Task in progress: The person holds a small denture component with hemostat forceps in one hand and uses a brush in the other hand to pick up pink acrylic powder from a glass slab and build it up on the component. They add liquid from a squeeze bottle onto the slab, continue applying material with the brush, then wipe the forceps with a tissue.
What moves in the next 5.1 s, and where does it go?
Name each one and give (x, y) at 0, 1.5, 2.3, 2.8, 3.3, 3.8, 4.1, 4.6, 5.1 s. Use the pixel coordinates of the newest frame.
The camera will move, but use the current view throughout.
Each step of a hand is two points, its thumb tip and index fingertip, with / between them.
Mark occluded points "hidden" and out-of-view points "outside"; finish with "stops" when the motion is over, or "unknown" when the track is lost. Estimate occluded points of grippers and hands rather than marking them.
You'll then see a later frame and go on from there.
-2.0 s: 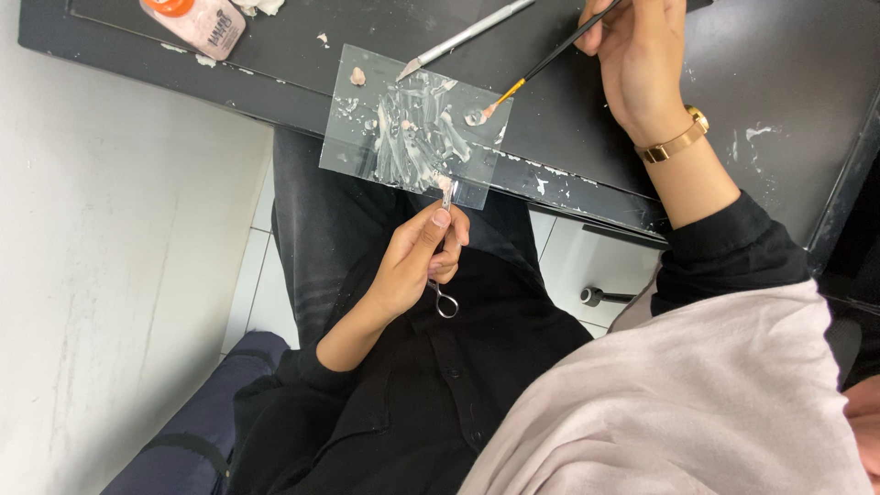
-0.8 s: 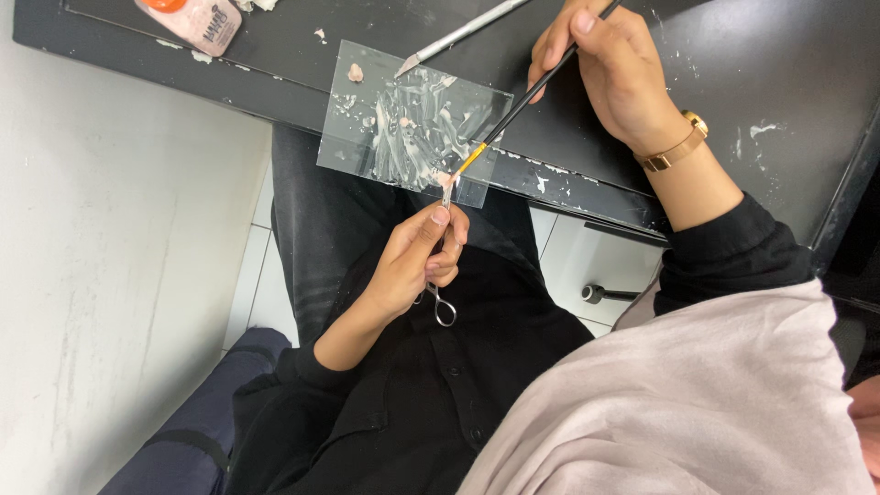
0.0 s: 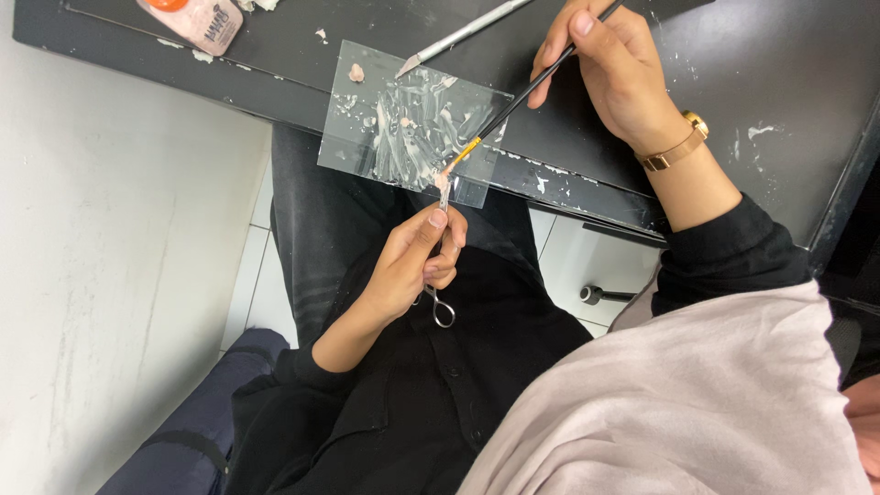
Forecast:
thin black brush with yellow ferrule: (532, 88) (536, 86) (557, 133) (552, 137) (552, 132) (544, 134) (549, 133) (547, 129) (557, 119)
left hand: (434, 213)/(457, 245) (437, 214)/(459, 247) (429, 210)/(435, 235) (427, 206)/(436, 234) (430, 205)/(439, 233) (427, 206)/(438, 233) (428, 206)/(439, 233) (426, 204)/(441, 233) (429, 208)/(448, 234)
right hand: (581, 19)/(559, 65) (589, 19)/(565, 66) (538, 156)/(566, 130) (530, 161)/(557, 137) (532, 158)/(561, 136) (525, 159)/(552, 138) (529, 158)/(562, 141) (530, 153)/(554, 127) (534, 143)/(566, 120)

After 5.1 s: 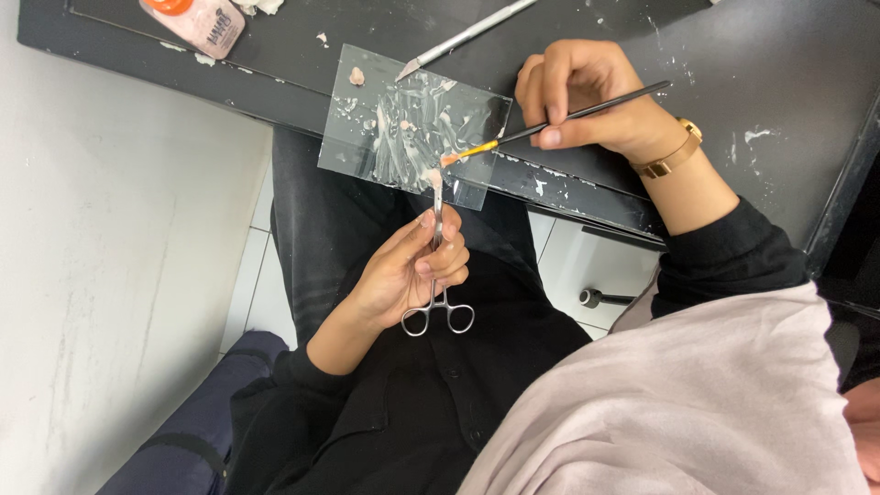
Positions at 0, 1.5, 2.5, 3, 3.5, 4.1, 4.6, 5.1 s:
thin black brush with yellow ferrule: (555, 122) (557, 129) (542, 142) (542, 141) (539, 141) (534, 146) (586, 70) outside
small pink denture piece: (433, 177) (443, 179) (430, 178) (428, 179) (426, 180) (419, 182) stops
right hand: (533, 146)/(564, 123) (535, 155)/(564, 130) (524, 167)/(548, 144) (523, 167)/(549, 141) (520, 167)/(545, 142) (515, 170)/(539, 145) unknown

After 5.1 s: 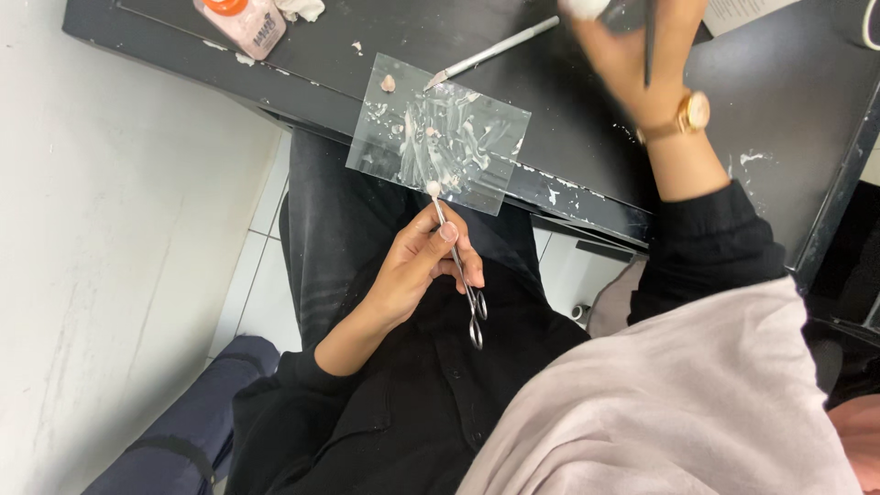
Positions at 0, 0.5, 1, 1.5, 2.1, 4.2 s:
thin black brush with yellow ferrule: (650, 21) (569, 45) (536, 69) (496, 99) (495, 102) (719, 45)
white squeeze bottle: (584, 5) (533, 36) (513, 66) (506, 74) (505, 75) hidden
right hand: (581, 7)/(610, 9) (554, 47)/(563, 57) (532, 78)/(541, 93) (502, 101)/(518, 125) (511, 102)/(527, 130) outside/(706, 2)

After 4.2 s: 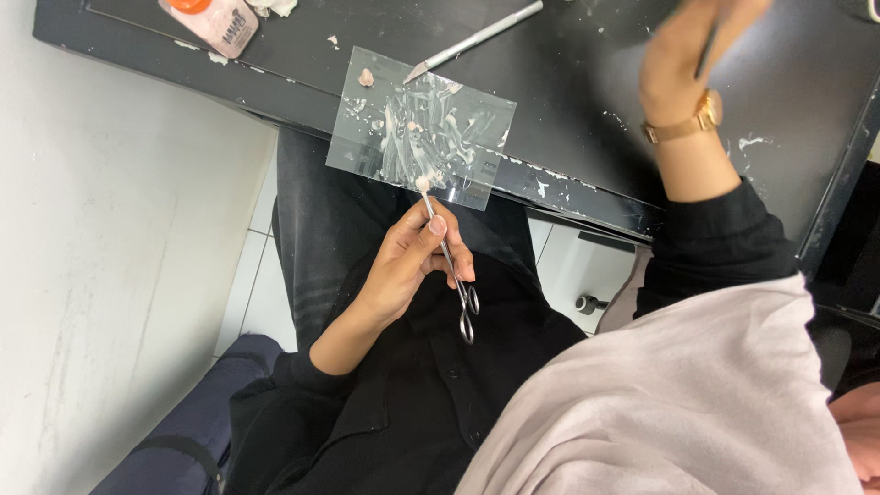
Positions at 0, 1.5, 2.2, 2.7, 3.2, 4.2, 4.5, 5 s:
thin black brush with yellow ferrule: (715, 25) (549, 118) (546, 108) (548, 106) (559, 115) (548, 109) stops
right hand: outside (522, 131)/(537, 113) (515, 112)/(536, 106) (515, 112)/(537, 101) (527, 128)/(546, 117) (516, 119)/(537, 100) (517, 118)/(540, 97) (519, 112)/(539, 103)

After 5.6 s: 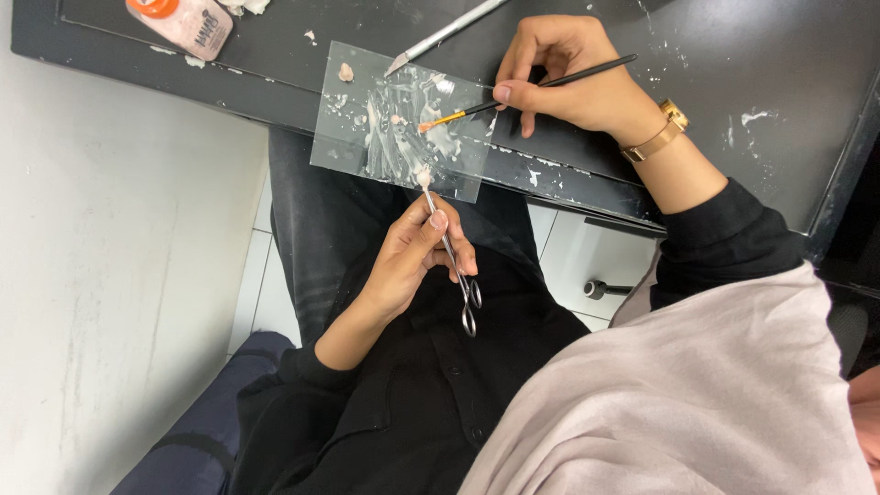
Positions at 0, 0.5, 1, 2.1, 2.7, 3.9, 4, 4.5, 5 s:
steel hemostat forceps: (450, 252) (448, 249) (449, 246) (444, 239) (439, 235) (441, 236) stops
thin black brush with yellow ferrule: (528, 92) (532, 79) (538, 87) (535, 86) (546, 64) (570, 49) (576, 49) (568, 53) (541, 39)
small pink denture piece: (424, 179) (419, 176) (415, 178) (405, 177) (397, 177) (401, 179) stops
left hand: (435, 209)/(452, 230) (433, 208)/(449, 229) (430, 209)/(449, 225) (427, 208)/(444, 217) (421, 207)/(440, 214) (423, 209)/(442, 216) stops
right hand: (498, 91)/(526, 87) (506, 80)/(533, 67) (507, 82)/(536, 71) (500, 80)/(532, 65) (533, 40)/(544, 47) (586, 5)/(576, 34) (595, 4)/(579, 36) (565, 20)/(554, 47) (549, 20)/(549, 30)

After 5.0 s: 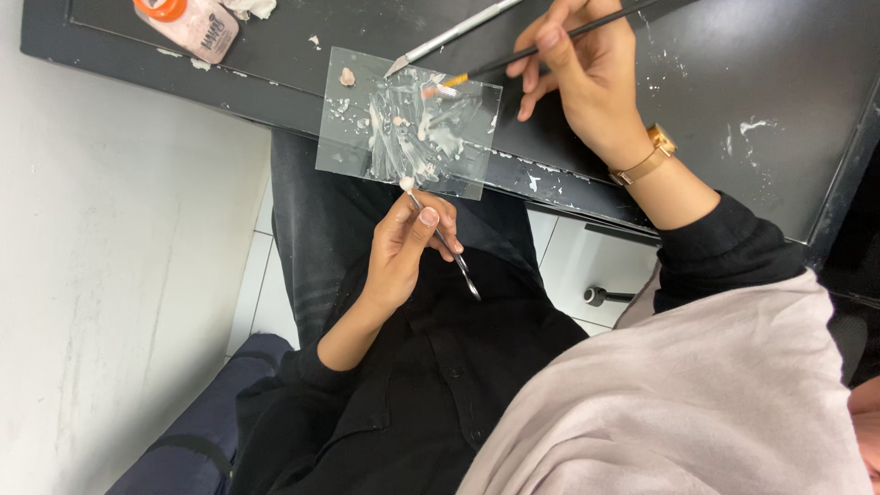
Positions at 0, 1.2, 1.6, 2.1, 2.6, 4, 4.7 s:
thin black brush with yellow ferrule: (542, 47) (503, 89) (510, 89) (515, 87) (497, 98) (524, 85) (532, 71)
right hand: (550, 28)/(550, 38) (522, 76)/(514, 79) (521, 74)/(514, 80) (529, 75)/(519, 76) (508, 94)/(502, 93) (540, 70)/(527, 73) (546, 44)/(533, 71)

